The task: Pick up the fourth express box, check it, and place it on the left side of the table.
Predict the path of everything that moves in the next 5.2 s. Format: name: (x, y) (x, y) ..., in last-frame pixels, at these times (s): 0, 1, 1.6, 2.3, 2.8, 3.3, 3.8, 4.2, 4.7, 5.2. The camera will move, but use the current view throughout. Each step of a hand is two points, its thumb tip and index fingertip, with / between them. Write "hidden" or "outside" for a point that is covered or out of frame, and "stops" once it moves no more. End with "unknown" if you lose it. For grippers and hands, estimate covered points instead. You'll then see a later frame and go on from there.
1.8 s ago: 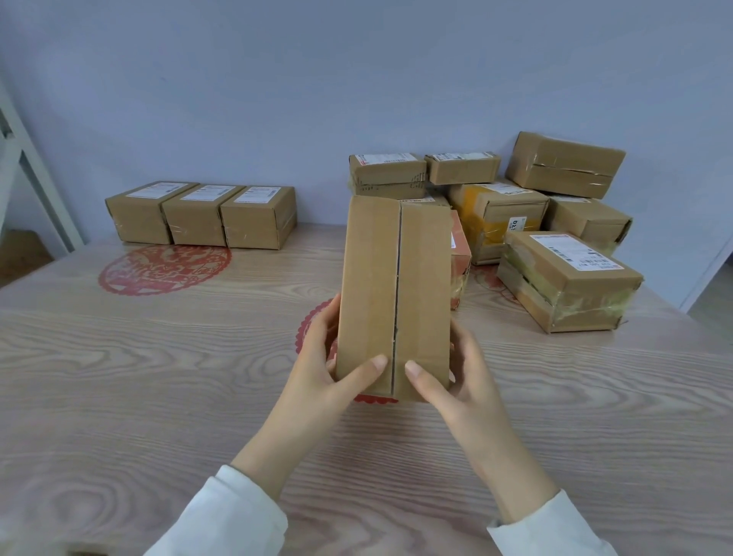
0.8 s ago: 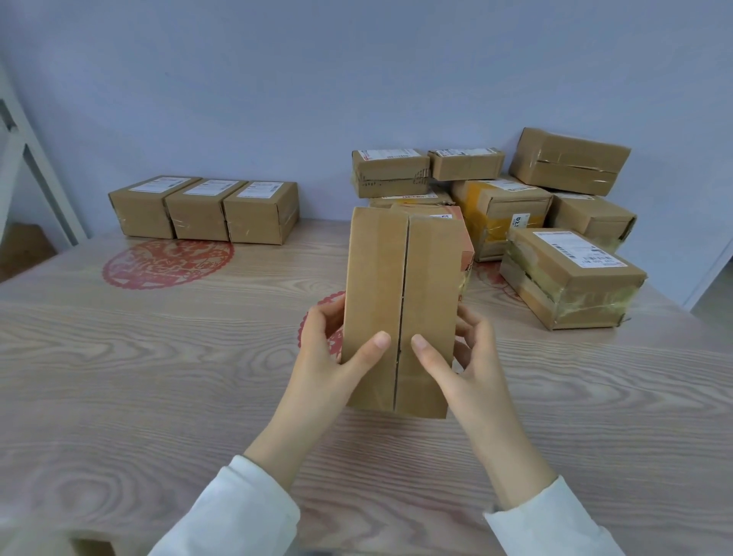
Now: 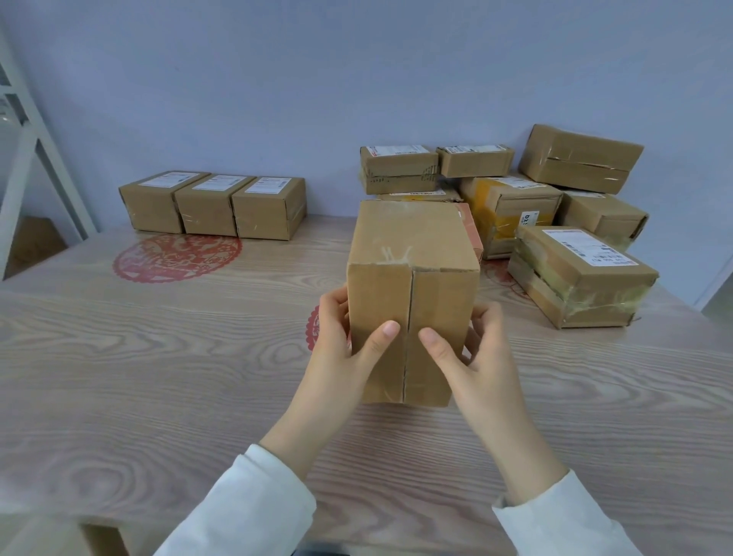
plain brown cardboard box with shipping label: (412, 300) (415, 284) (407, 309) (407, 298) (410, 292) (414, 283) (412, 295) (414, 307) (423, 307) (431, 296)
left hand: (398, 328)/(372, 293) (395, 341)/(375, 304) (392, 337)/(362, 271) (400, 325)/(366, 288) (387, 338)/(371, 296) (403, 349)/(375, 289) (401, 356)/(364, 286) (404, 345)/(369, 280) (407, 342)/(371, 285) (418, 329)/(370, 275)
right hand: (423, 337)/(444, 301) (425, 353)/(442, 294) (412, 344)/(446, 289) (413, 341)/(442, 295) (435, 353)/(450, 299) (429, 353)/(455, 283) (422, 344)/(447, 280) (411, 337)/(449, 286) (419, 329)/(452, 299) (432, 327)/(461, 282)

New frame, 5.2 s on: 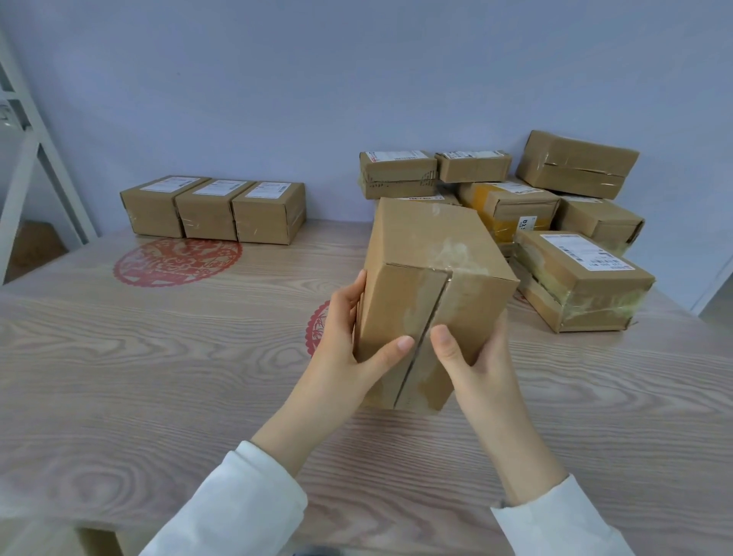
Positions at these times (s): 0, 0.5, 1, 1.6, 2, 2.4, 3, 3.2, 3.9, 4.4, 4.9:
plain brown cardboard box with shipping label: (429, 300) (425, 296) (418, 296) (406, 300) (405, 313) (416, 318) (416, 339) (421, 351) (412, 331) (410, 310) (411, 325)
left hand: (417, 334)/(369, 280) (405, 343)/(381, 301) (411, 344)/(374, 285) (409, 333)/(371, 290) (401, 347)/(364, 275) (410, 363)/(377, 289) (372, 348)/(366, 308) (369, 352)/(367, 316) (360, 331)/(325, 284) (347, 302)/(340, 286) (347, 319)/(342, 305)
right hand: (431, 331)/(459, 287) (435, 334)/(454, 296) (456, 359)/(451, 302) (419, 350)/(440, 290) (416, 353)/(442, 299) (418, 348)/(471, 273) (449, 335)/(487, 276) (450, 357)/(516, 271) (474, 305)/(483, 293) (463, 329)/(467, 308) (466, 311)/(474, 319)

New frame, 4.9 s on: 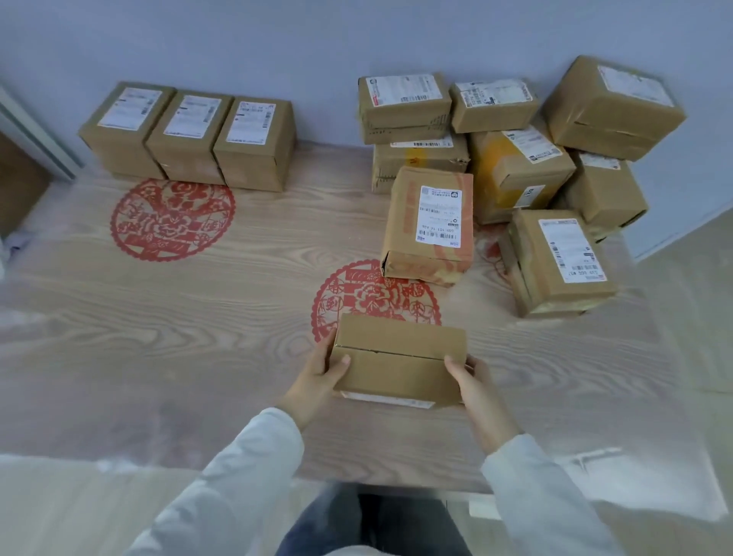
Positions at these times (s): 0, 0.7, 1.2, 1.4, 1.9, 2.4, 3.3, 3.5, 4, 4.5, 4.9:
plain brown cardboard box with shipping label: (399, 360) (403, 359) (401, 361) (401, 363) (395, 362) (395, 357) (398, 361) (399, 362) (401, 363) (399, 365) (415, 345)
left hand: (349, 358)/(343, 328) (347, 341)/(341, 326) (343, 344)/(340, 327) (344, 345)/(342, 327) (347, 344)/(335, 323) (348, 370)/(335, 342) (350, 346)/(344, 333) (349, 348)/(347, 332) (350, 343)/(340, 323) (352, 311)/(359, 301) (354, 327)/(360, 317)
right hand: (443, 354)/(449, 352) (374, 338)/(395, 313) (376, 342)/(388, 315) (377, 348)/(388, 313) (392, 351)/(427, 295) (428, 381)/(462, 339) (376, 344)/(396, 311) (377, 345)/(396, 311) (395, 341)/(410, 308) (412, 421)/(412, 404) (417, 376)/(429, 357)

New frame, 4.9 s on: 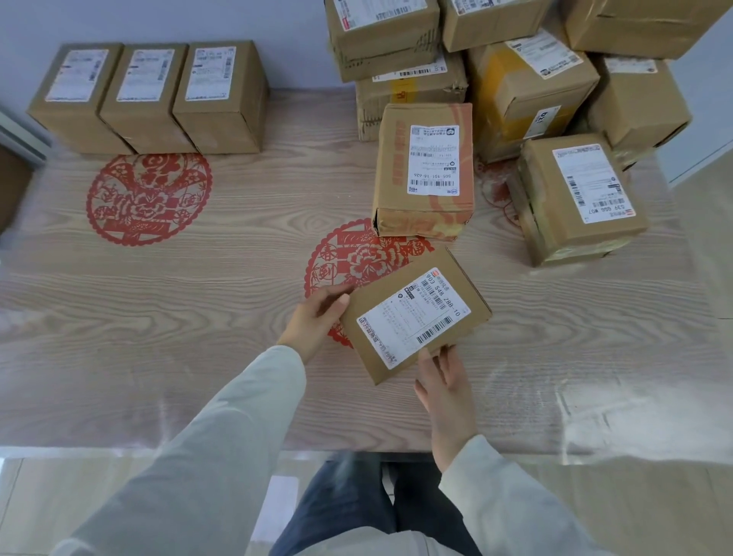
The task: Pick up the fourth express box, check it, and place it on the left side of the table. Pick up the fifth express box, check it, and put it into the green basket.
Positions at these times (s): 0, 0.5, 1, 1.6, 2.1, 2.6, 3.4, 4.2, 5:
plain brown cardboard box with shipping label: (412, 313) (407, 307) (305, 262) (171, 195) (271, 153) (291, 132) (294, 107) (292, 95) (283, 101)
left hand: (346, 298)/(352, 287) (344, 318)/(351, 297) (244, 318)/(240, 289) (103, 234)/(105, 213) (212, 181)/(216, 168) (254, 154)/(252, 141) (260, 142)/(249, 134) (262, 129)/(251, 126) (376, 182)/(353, 174)
right hand: (415, 347)/(429, 324) (377, 371)/(422, 325) (317, 340)/(332, 279) (171, 249)/(192, 206) (258, 199)/(277, 161) (295, 152)/(308, 135) (306, 145)/(321, 120) (301, 129)/(328, 94) (444, 179)/(495, 164)

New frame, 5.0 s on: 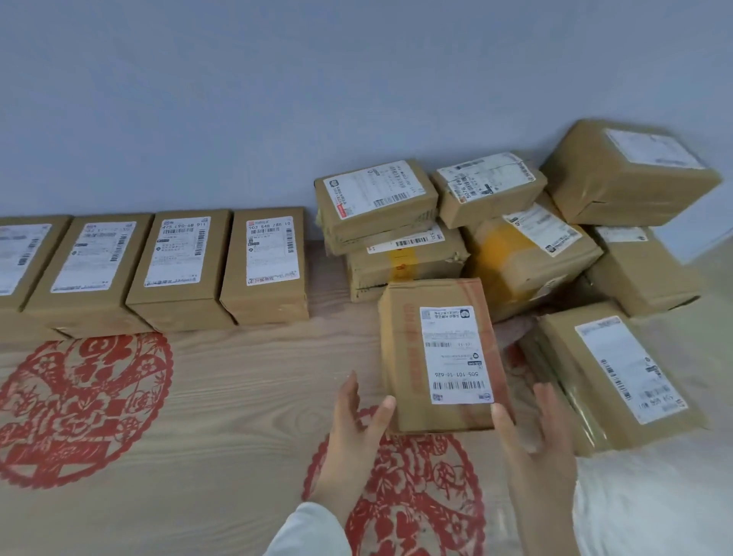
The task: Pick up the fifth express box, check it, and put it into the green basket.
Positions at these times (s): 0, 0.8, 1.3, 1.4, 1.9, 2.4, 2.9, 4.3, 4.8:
cardboard box with red print and round holes: (441, 355) (457, 381) (451, 383) (451, 381) (461, 429) outside outside outside outside
left hand: (393, 395)/(356, 367) (475, 424)/(437, 401) (453, 449)/(422, 418) (445, 450)/(421, 416) (446, 551)/(413, 464) outside outside outside outside
right hand: (486, 407)/(535, 373) (498, 423)/(498, 394) (497, 446)/(496, 402) (501, 452)/(498, 400) (514, 537)/(512, 447) outside outside outside outside

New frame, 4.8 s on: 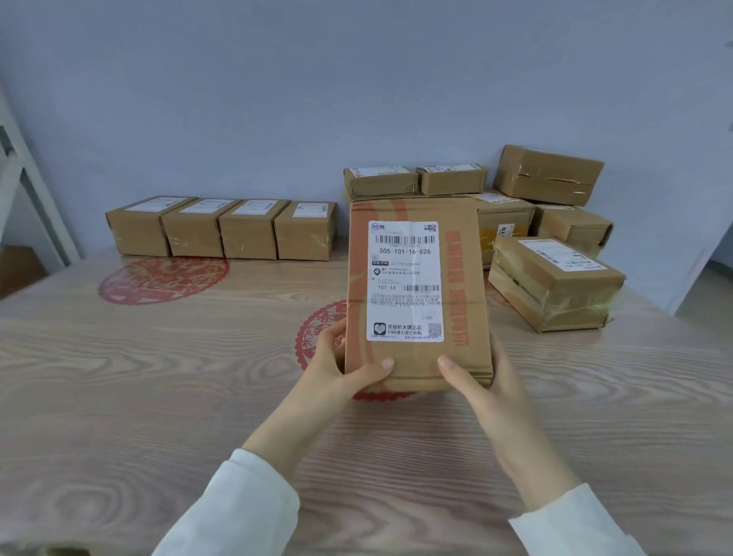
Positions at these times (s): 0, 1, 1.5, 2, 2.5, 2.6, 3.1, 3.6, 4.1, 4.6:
cardboard box with red print and round holes: (417, 295) (406, 308) (410, 294) (410, 282) (416, 268) (416, 268) (411, 268) (412, 270) (418, 262) (417, 255)
left hand: (403, 371)/(360, 320) (378, 344)/(351, 304) (389, 326)/(356, 303) (382, 304)/(352, 279) (346, 267)/(362, 268) (352, 260)/(368, 267) (384, 290)/(358, 267) (385, 320)/(356, 271) (395, 321)/(355, 277) (394, 314)/(349, 269)
right hand: (430, 361)/(461, 309) (431, 347)/(448, 315) (429, 317)/(454, 287) (426, 318)/(454, 286) (435, 307)/(463, 288) (428, 303)/(463, 286) (445, 310)/(446, 284) (441, 317)/(448, 286) (440, 326)/(445, 297) (448, 325)/(461, 292)

